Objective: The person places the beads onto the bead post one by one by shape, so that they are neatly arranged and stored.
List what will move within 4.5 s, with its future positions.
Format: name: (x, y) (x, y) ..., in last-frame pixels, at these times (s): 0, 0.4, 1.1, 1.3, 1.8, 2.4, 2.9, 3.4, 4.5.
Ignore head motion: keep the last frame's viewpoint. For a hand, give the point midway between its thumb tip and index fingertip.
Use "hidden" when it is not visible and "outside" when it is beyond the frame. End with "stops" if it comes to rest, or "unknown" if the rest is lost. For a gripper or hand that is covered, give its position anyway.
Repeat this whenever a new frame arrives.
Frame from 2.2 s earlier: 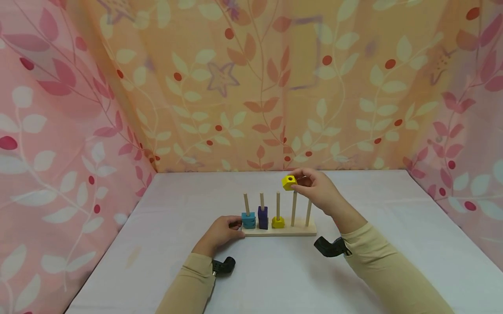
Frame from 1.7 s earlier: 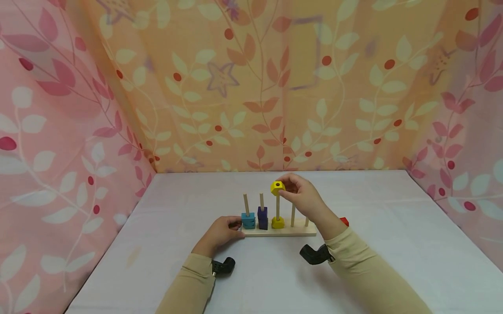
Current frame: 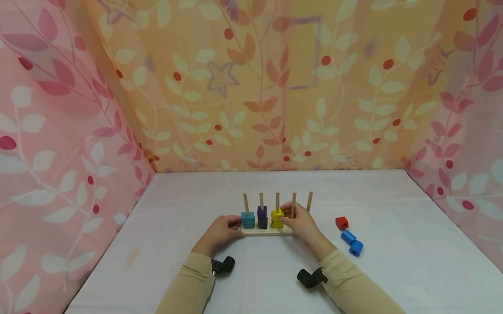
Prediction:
red wooden bead: (342, 223) (342, 223) (342, 223) (342, 223) (340, 225) (336, 215) (323, 187) (304, 181) (278, 186)
right hand: (279, 215) (280, 213) (315, 210) (327, 211) (335, 217) (332, 211) (321, 183) (301, 180) (277, 187)

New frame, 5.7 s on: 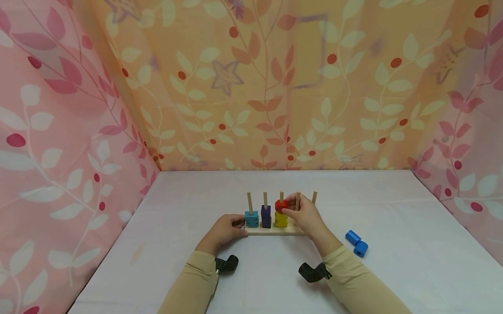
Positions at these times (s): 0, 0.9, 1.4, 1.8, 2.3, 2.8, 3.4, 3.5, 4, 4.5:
blue wooden bead: (353, 237) (353, 237) (353, 237) (352, 237) (351, 228) (335, 187) (306, 182) (305, 183) (301, 185) (299, 191)
right hand: (283, 206) (307, 209) (346, 223) (350, 238) (349, 232) (332, 189) (303, 183) (301, 183) (298, 187) (297, 192)

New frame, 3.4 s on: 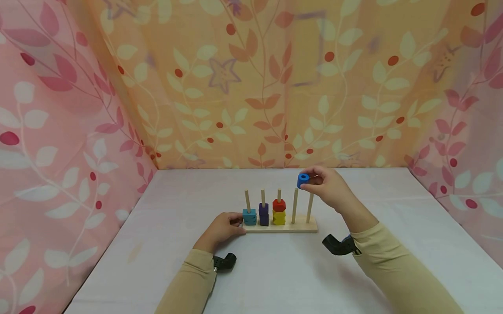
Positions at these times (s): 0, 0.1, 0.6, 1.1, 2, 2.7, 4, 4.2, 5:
blue wooden bead: (303, 181) (302, 181) (298, 183) (297, 189) (295, 208) (293, 218) stops
blue wooden bead: (356, 246) (356, 246) (356, 246) (356, 246) (356, 246) (356, 246) (356, 246) (352, 244) (342, 226)
right hand: (300, 181) (298, 182) (295, 186) (294, 191) (294, 209) (293, 219) (344, 237) (348, 245) (337, 228)

